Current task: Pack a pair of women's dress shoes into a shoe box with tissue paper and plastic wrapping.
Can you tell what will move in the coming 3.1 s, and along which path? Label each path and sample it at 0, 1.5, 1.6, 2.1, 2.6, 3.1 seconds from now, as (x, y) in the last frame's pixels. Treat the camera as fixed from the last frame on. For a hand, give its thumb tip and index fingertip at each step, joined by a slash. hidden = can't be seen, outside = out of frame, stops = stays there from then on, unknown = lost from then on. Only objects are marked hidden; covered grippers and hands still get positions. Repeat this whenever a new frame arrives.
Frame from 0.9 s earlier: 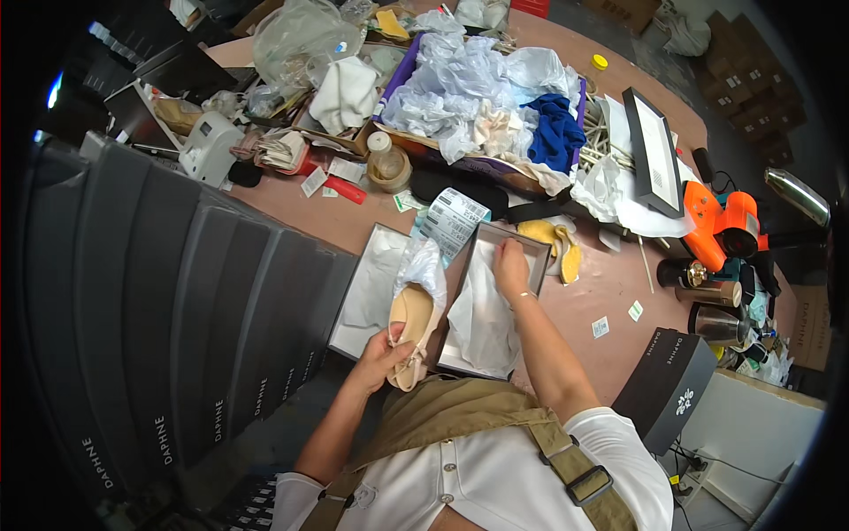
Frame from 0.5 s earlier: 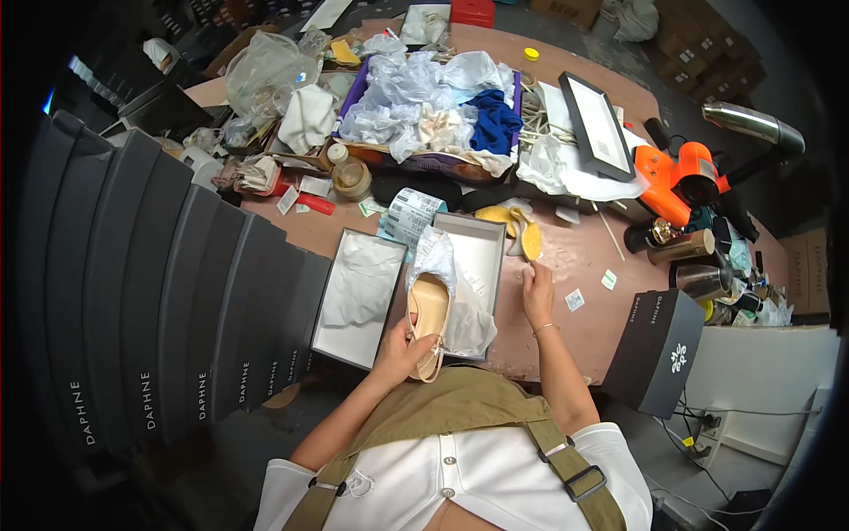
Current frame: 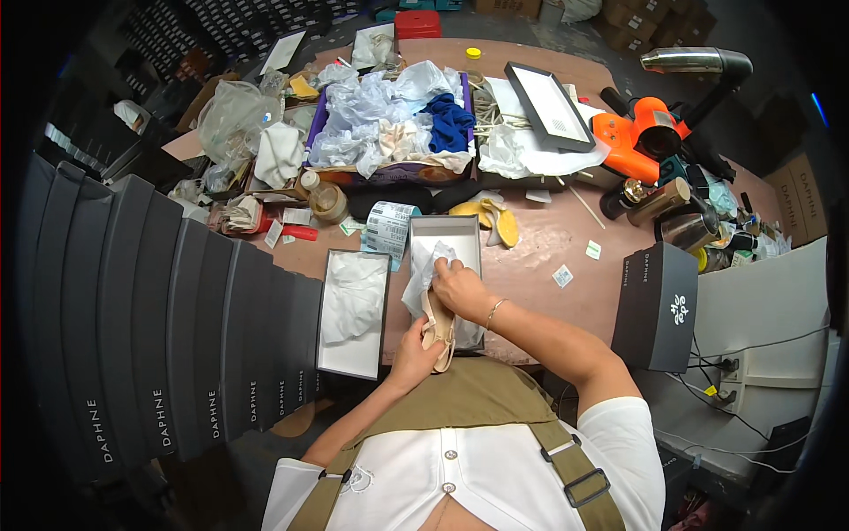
beige slingback shoe with jeweled buckle: (439, 319) (417, 322) (420, 328) (425, 323) (428, 303) (389, 364)
translucent plastic shoe bag: (427, 275) (439, 249) (439, 250) (431, 266) (422, 252) (422, 252)
left hand: (440, 342)/(429, 318) (394, 362)/(393, 334) (396, 367)/(394, 338) (402, 364)/(399, 335) (410, 343)/(402, 316) (394, 297)/(415, 288)
right hand: (445, 290)/(448, 283) (496, 223)/(495, 220) (493, 215)/(495, 209) (450, 269)/(452, 267) (456, 262)/(451, 245) (407, 314)/(395, 305)

